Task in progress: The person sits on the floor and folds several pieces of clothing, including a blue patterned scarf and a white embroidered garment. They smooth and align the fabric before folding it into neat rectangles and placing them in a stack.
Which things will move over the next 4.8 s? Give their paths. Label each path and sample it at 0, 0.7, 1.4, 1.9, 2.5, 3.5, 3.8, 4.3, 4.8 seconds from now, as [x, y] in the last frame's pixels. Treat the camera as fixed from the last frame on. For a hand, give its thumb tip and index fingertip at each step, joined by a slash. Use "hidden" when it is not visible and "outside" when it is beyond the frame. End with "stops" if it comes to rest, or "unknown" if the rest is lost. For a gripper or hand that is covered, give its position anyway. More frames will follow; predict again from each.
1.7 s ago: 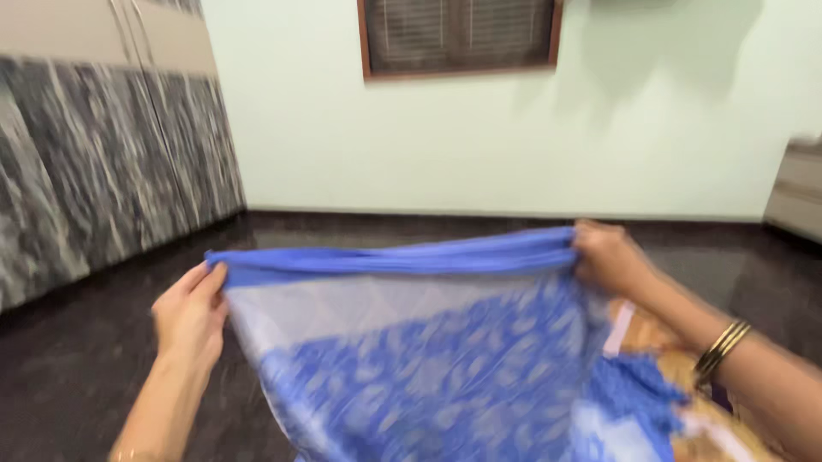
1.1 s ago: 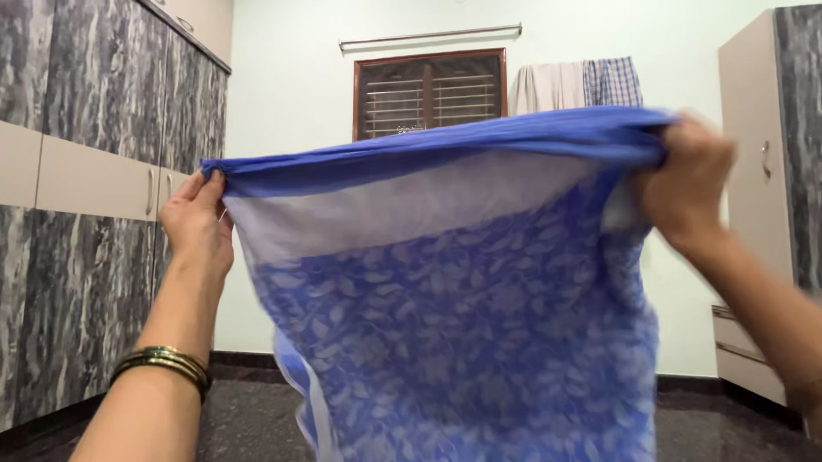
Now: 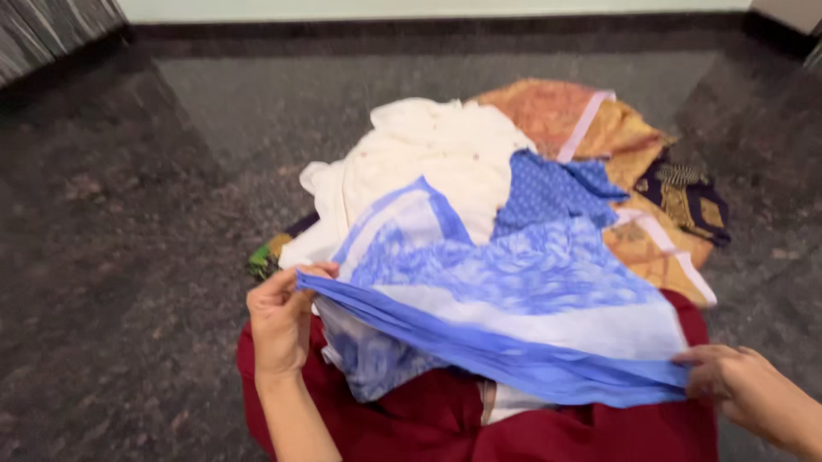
blue and white patterned scarf: [488, 295] [454, 333] [505, 334] [513, 341] [516, 343] [497, 328] [501, 328] [500, 330] [497, 334]
left hand: [317, 278]/[321, 267] [249, 300]/[243, 290] [309, 293]/[307, 285] [334, 259]/[328, 249] [331, 265]/[327, 256] [314, 276]/[311, 262] [314, 277]/[311, 262] [304, 276]/[299, 261] [302, 274]/[299, 258]
right hand: [753, 332]/[750, 309] [529, 331]/[533, 298] [516, 415]/[520, 395] [521, 397]/[523, 374] [545, 377]/[542, 361] [523, 362]/[521, 352] [517, 368]/[522, 359] [535, 379]/[533, 371] [541, 384]/[542, 378]

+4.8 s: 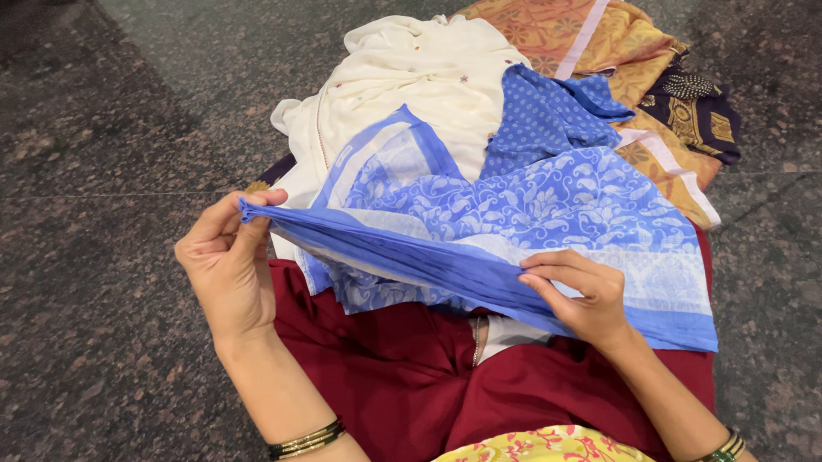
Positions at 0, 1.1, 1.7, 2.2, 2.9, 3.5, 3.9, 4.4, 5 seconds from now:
blue and white patterned scarf: [478, 234] [469, 224] [469, 214] [460, 225] [450, 237] [452, 241] [456, 240] stops
left hand: [261, 206]/[254, 190] [259, 201]/[251, 184] [272, 201]/[266, 186] [247, 214]/[234, 196] [233, 207]/[221, 186] [239, 210]/[226, 188] [241, 209]/[227, 184] [242, 208]/[229, 185] [229, 208]/[215, 185]
right hand: [528, 276]/[529, 269] [490, 275]/[474, 264] [443, 261]/[456, 245] [468, 249]/[469, 242] [483, 257]/[488, 260] [473, 256]/[465, 247] [435, 275]/[447, 264] [431, 278]/[438, 264] [462, 267]/[466, 262]

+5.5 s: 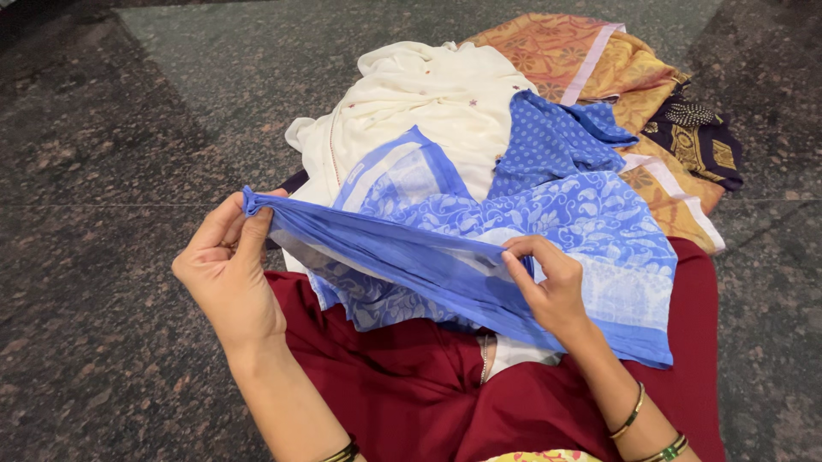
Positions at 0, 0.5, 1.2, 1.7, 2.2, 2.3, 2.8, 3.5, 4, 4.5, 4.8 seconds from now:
right hand: [508, 256]/[511, 256] [492, 260]/[479, 252] [441, 294]/[447, 277] [463, 280]/[460, 271] [478, 271]/[475, 263] [478, 271]/[478, 265] [478, 268]/[478, 257] [440, 304]/[453, 284] [461, 290]/[463, 278] [459, 275]/[467, 269] [476, 271]/[480, 264]

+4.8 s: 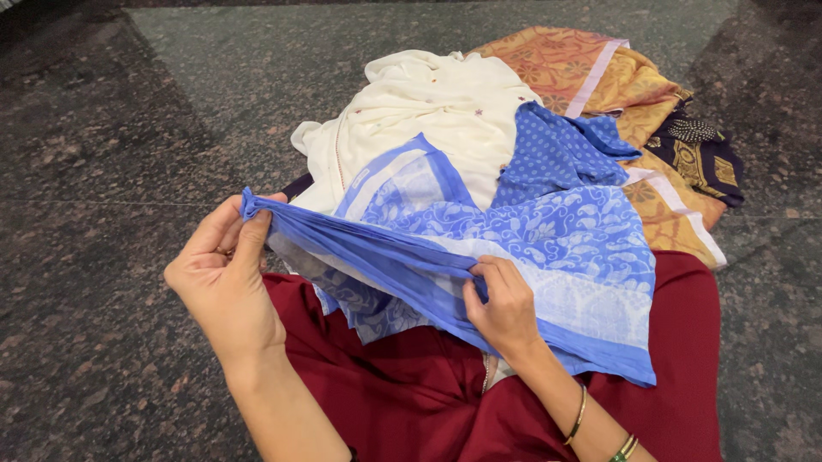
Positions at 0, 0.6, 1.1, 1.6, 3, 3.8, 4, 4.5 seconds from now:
blue and white patterned scarf: [462, 252] [465, 251] [462, 249] [454, 245] [452, 245] [453, 249] [447, 247] [444, 247]
left hand: [262, 206]/[252, 187] [268, 200]/[258, 180] [246, 197]/[235, 181] [234, 203]/[222, 188] [230, 201]/[222, 187] [223, 213]/[211, 198] [218, 211]/[205, 196] [212, 215]/[200, 200]
right hand: [470, 278]/[475, 271] [493, 287]/[493, 281] [487, 273]/[490, 273] [429, 326]/[444, 293] [473, 287]/[471, 281] [494, 271]/[485, 267] [462, 301]/[454, 292] [450, 303]/[450, 298]

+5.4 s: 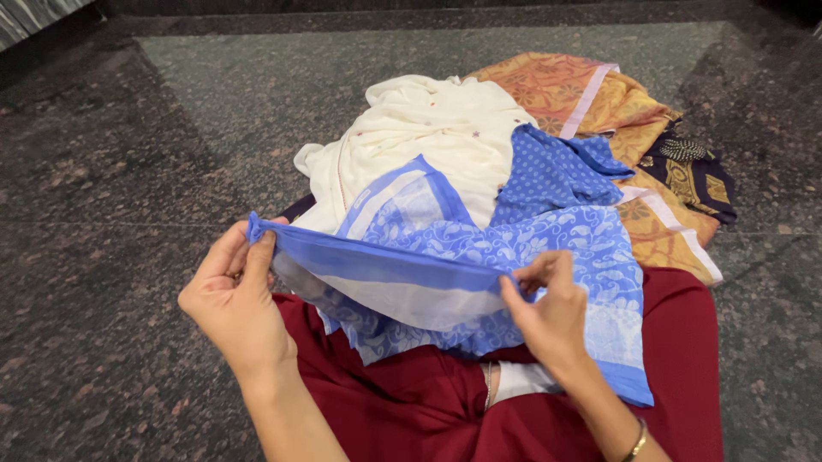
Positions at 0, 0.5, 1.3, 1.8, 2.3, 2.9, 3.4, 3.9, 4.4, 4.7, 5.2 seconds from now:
blue and white patterned scarf: [456, 269] [475, 283] [466, 242] [459, 262] [462, 272] [502, 261] [486, 265] [465, 273] stops
left hand: [267, 230]/[258, 211] [291, 249]/[280, 228] [530, 283]/[519, 265] [386, 242]/[379, 224] [431, 289]/[437, 269] [494, 314]/[497, 309] [485, 315]/[489, 308] [469, 323]/[473, 317] stops
right hand: [509, 278]/[525, 265] [537, 277]/[529, 273] [532, 277]/[525, 270] [570, 291]/[564, 260] [692, 272]/[681, 237] [700, 398]/[707, 374] [703, 362]/[705, 353] [677, 343]/[676, 329] [657, 346]/[654, 328] [652, 369]/[654, 342] [662, 360]/[661, 344]

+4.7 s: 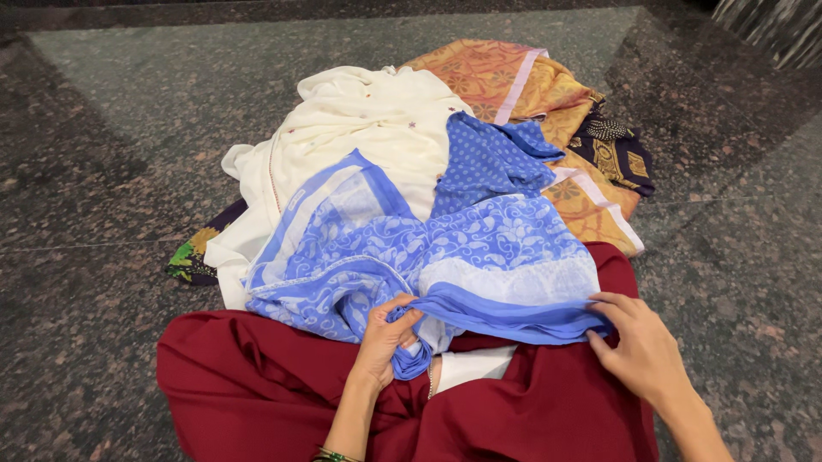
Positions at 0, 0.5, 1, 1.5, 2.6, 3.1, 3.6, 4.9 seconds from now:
blue and white patterned scarf: [414, 262] [411, 261] [413, 260] [418, 259] [436, 259] [440, 258] [443, 261] [443, 264]
left hand: [420, 308]/[423, 303] [417, 309]/[420, 301] [417, 305]/[417, 299] [419, 306]/[422, 299] [433, 306]/[436, 301] [438, 306]/[441, 299] [443, 309]/[446, 303] [449, 314]/[450, 306]
right hand: [589, 333]/[590, 308] [598, 323]/[597, 309] [621, 307]/[626, 299] [636, 319]/[634, 313] [615, 328]/[614, 315] [612, 337]/[618, 325] [633, 314]/[638, 310] [668, 302]/[674, 297]

